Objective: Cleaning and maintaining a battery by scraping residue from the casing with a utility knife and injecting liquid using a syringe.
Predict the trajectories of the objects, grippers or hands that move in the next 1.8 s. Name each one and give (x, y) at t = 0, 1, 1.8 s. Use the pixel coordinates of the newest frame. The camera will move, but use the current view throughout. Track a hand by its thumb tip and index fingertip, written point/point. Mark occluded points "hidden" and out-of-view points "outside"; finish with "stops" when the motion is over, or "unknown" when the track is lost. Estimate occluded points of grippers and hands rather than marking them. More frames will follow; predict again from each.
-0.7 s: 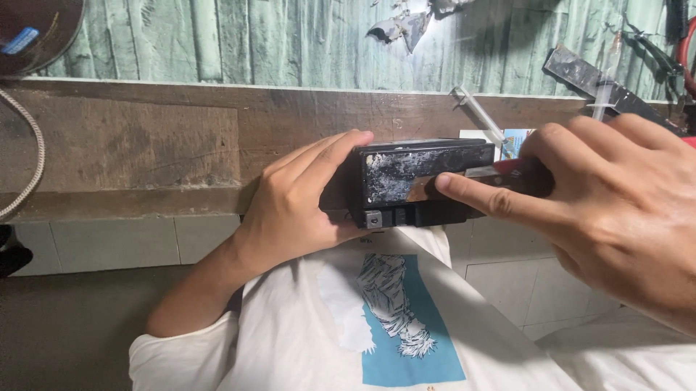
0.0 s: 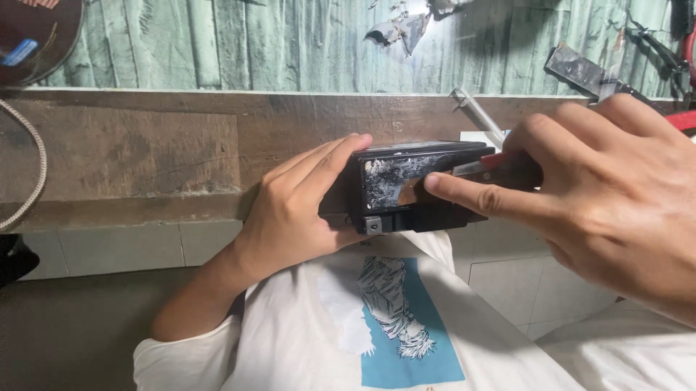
right hand: (514, 174)/(430, 169) (519, 176)/(424, 166) (534, 169)/(442, 155)

